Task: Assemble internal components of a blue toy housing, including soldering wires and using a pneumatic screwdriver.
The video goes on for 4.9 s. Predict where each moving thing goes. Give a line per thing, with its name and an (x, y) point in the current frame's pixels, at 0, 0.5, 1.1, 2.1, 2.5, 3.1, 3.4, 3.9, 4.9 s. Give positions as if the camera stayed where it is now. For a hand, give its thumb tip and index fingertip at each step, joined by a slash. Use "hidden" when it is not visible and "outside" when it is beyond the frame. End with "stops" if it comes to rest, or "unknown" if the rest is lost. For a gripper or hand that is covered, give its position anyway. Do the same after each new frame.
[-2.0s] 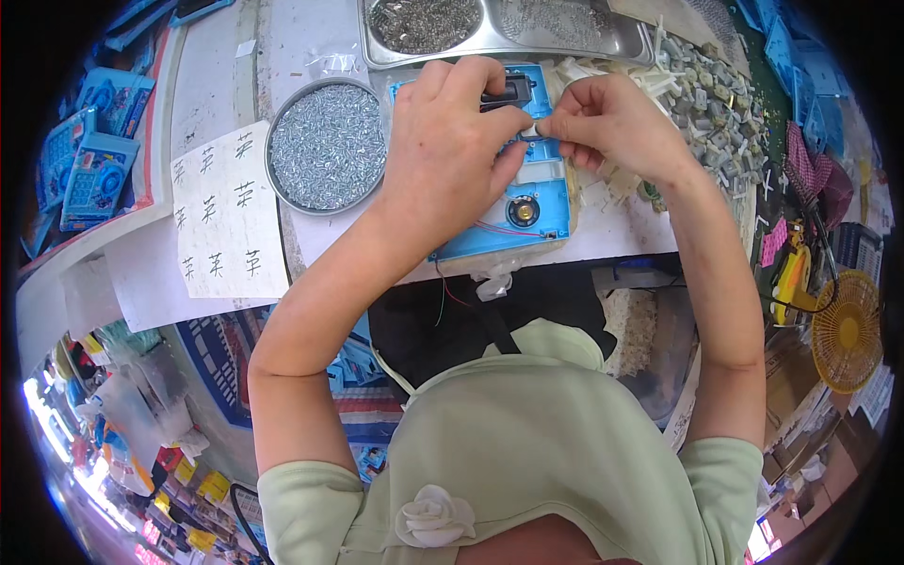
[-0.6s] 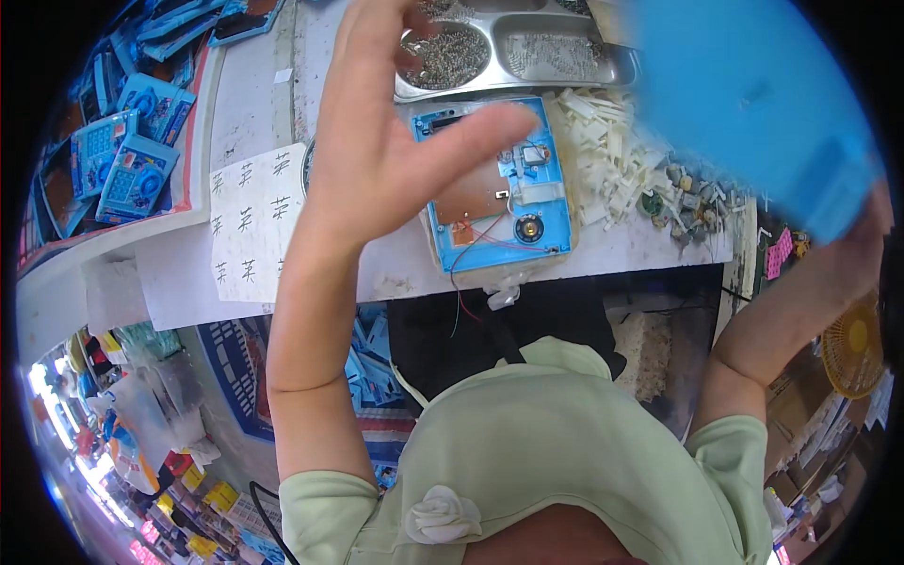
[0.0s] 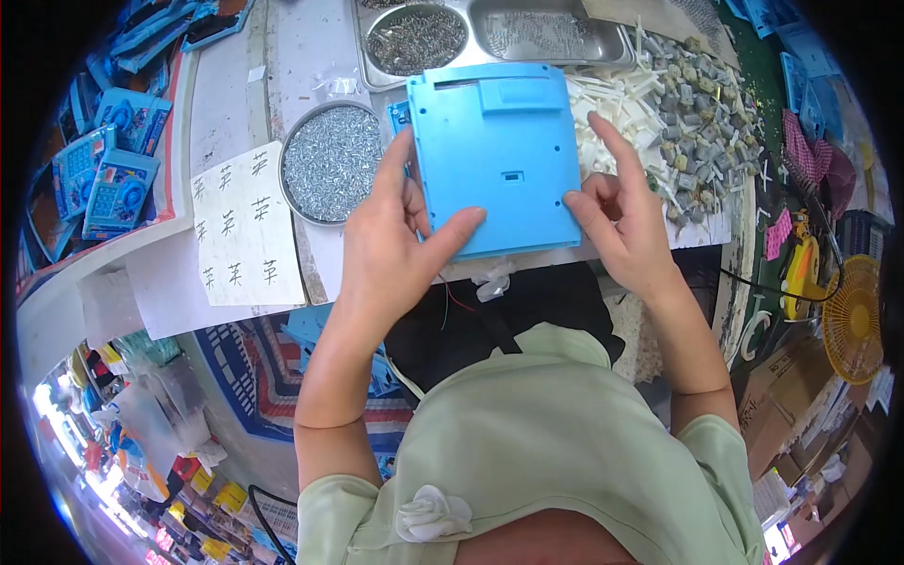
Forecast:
blue plastic back cover: (494, 158) (474, 166) (468, 170) (472, 162) stops
left hand: (462, 206)/(411, 137) (451, 221)/(392, 157) (345, 181)/(331, 172) (334, 172)/(334, 173) (407, 128)/(388, 140) (414, 135)/(387, 145) (521, 164)/(512, 155) (519, 166)/(510, 147) (299, 172)/(292, 186)
right hand: (568, 198)/(589, 120) (543, 194)/(522, 141) (549, 174)/(536, 157) (333, 117)/(336, 113) (519, 47)/(510, 42) (515, 84)/(510, 78) (515, 84)/(506, 77) (518, 82)/(505, 74) (321, 145)/(327, 141)

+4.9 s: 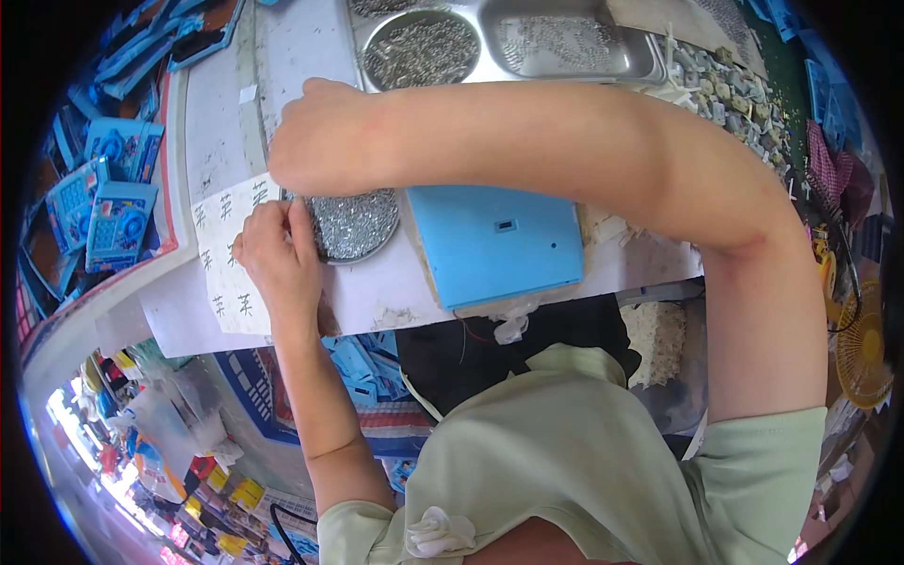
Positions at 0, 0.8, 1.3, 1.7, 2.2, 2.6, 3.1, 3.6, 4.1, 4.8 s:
gray powered screwdriver: hidden hidden hidden hidden hidden hidden (715, 364) (723, 282) (738, 395) (691, 402)
small silver screw: hidden hidden (507, 291) (482, 283) (457, 286) (526, 270) (519, 249) (479, 290) hidden hidden
left hand: (301, 205)/(295, 219) (409, 243)/(412, 238) (497, 293)/(491, 293) (482, 289)/(471, 289) (464, 292)/(450, 292) (509, 267)/(512, 267) (518, 258)/(512, 254) (359, 193)/(346, 186) (516, 257)/(492, 265) (522, 259)/(495, 269)
right hand: (321, 179)/(328, 174) (565, 257)/(561, 243) (558, 263)/(560, 243) (548, 245)/(562, 192) (687, 76)/(698, 38) unknown

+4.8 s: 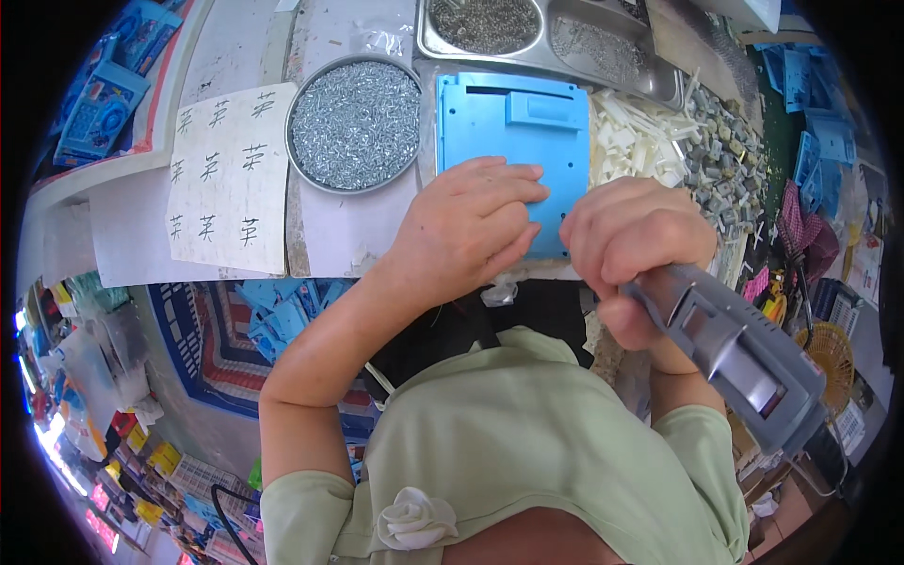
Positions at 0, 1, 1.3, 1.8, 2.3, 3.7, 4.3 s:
gray powered screwdriver: (720, 346) (750, 56) (769, 94) (785, 205) (666, 83) outside outside
left hand: (530, 227)/(503, 229) (529, 236)/(513, 232) (537, 239)/(525, 226) (511, 210)/(518, 190) (469, 184)/(459, 168) (405, 141)/(388, 145) (418, 165)/(404, 155)
right hand: (603, 333)/(625, 266) (648, 53)/(628, 47) (700, 83)/(635, 28) (792, 374)/(728, 177) (749, 294)/(584, 60) (466, 40)/(467, 37) (488, 48)/(456, 19)

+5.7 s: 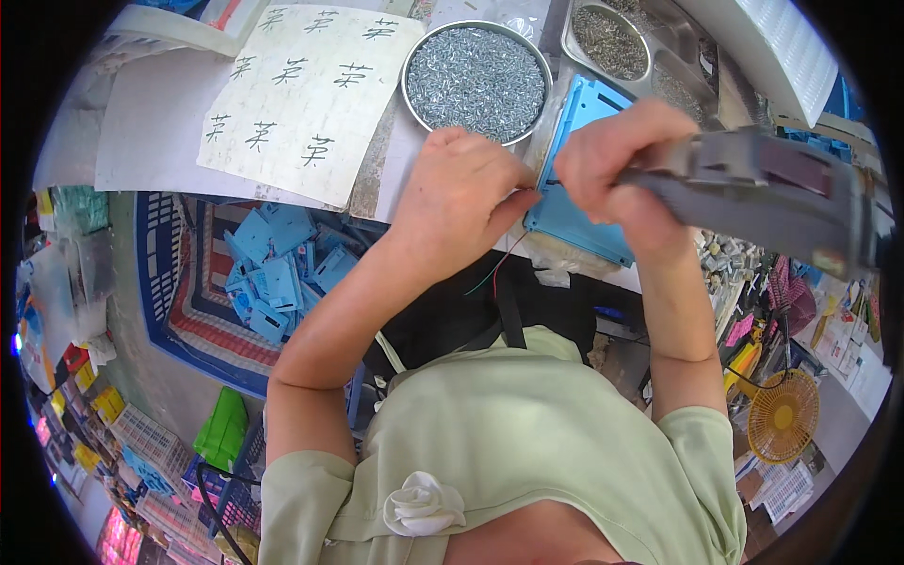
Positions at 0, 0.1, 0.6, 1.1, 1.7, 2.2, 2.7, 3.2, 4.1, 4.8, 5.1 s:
gray powered screwdriver: (742, 195) (774, 227) (742, 275) (793, 290) (777, 224) (758, 221) (730, 66) (779, 133) (766, 39) stops
blue toy housing with circuit board: hidden hidden hidden hidden hidden hidden hidden hidden outside (577, 165) (581, 167)
left hand: (526, 192)/(520, 183) (533, 195)/(535, 184) (525, 217)/(576, 190) (554, 201)/(600, 185) (590, 206)/(619, 193) (610, 148)/(631, 112) (235, 264)/(236, 265) (294, 4)/outside outside (522, 236)/(532, 225) (544, 238)/(558, 223)
right hand: (608, 200)/(606, 160) (725, 245)/(681, 171) (641, 303)/(629, 238) (778, 305)/(761, 239) (756, 204)/(750, 185) (766, 222)/(768, 206) (774, 105)/(766, 106) (790, 148)/(793, 123) (771, 157)/(725, 102) (623, 178)/(646, 158) (626, 174)/(639, 170)

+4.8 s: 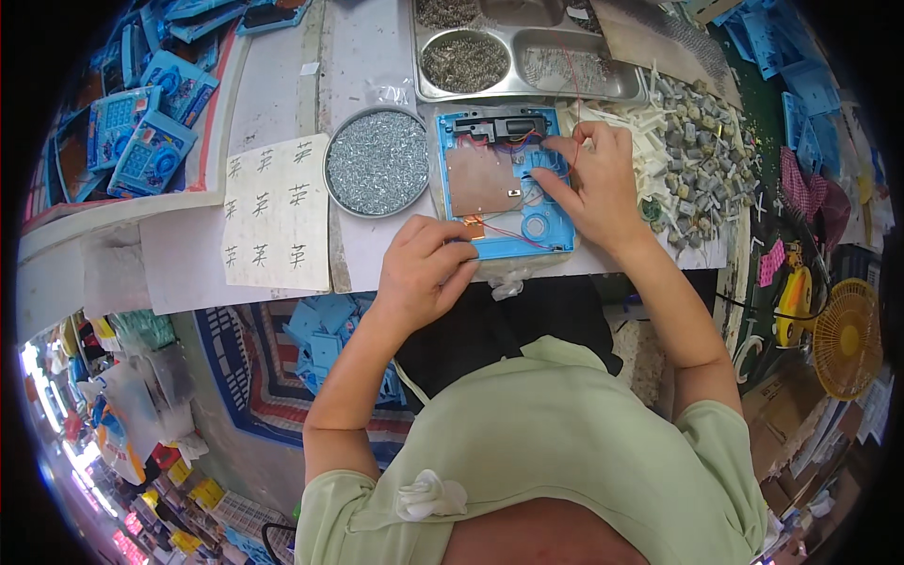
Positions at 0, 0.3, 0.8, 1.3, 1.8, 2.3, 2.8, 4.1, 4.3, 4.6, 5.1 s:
white plastic latch: hidden hidden hidden hidden hidden hidden hidden (664, 171) (674, 181) (594, 214) (641, 212)
left hand: (469, 265)/(468, 253) (482, 259)/(483, 243) (509, 280)/(513, 269) (473, 323)/(471, 314) (471, 275)/(468, 260) (476, 276)/(472, 264) (475, 271)/(471, 257) (535, 51)/(529, 48) (541, 48)/(535, 28) (510, 188)/(523, 175) (528, 346)/(521, 343)
right hand: (538, 173)/(553, 143) (541, 168)/(555, 156) (530, 274)/(518, 224) (477, 275)/(473, 252) outside unknown

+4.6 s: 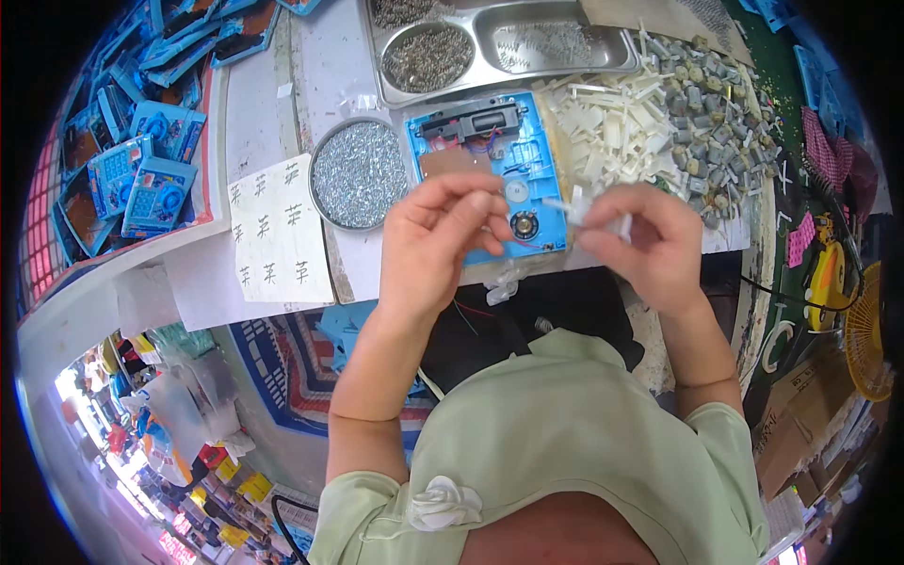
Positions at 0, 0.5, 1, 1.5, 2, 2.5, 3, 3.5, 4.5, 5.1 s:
white plastic latch: (576, 210) (630, 203) (612, 253) (585, 280) (610, 256) (560, 189) (526, 191) (525, 189) hidden (540, 183)
small metal spring: hidden hidden hidden (556, 286) (578, 277) (529, 193) (504, 195) hidden hidden hidden
small gray plastic button: hidden hidden hidden hidden hidden hidden hidden hidden (678, 155) (711, 196)
left hand: (478, 195)/(493, 177) (529, 348)/(523, 344) (560, 330)/(558, 321) (543, 285)/(557, 293) (545, 185)/(536, 174) (494, 171)/(485, 168) (488, 177)/(482, 174) (479, 174)/(474, 172) (645, 185)/(635, 156) (708, 141)/(691, 133)
right hand: (579, 237)/(579, 211) (613, 207)/(613, 183) (616, 274)/(609, 237) (600, 302)/(593, 270) (622, 268)/(602, 238) (577, 202)/(573, 176) (547, 207)/(541, 182) (532, 198)/(539, 187) (688, 164)/(688, 151) (718, 214)/(728, 194)

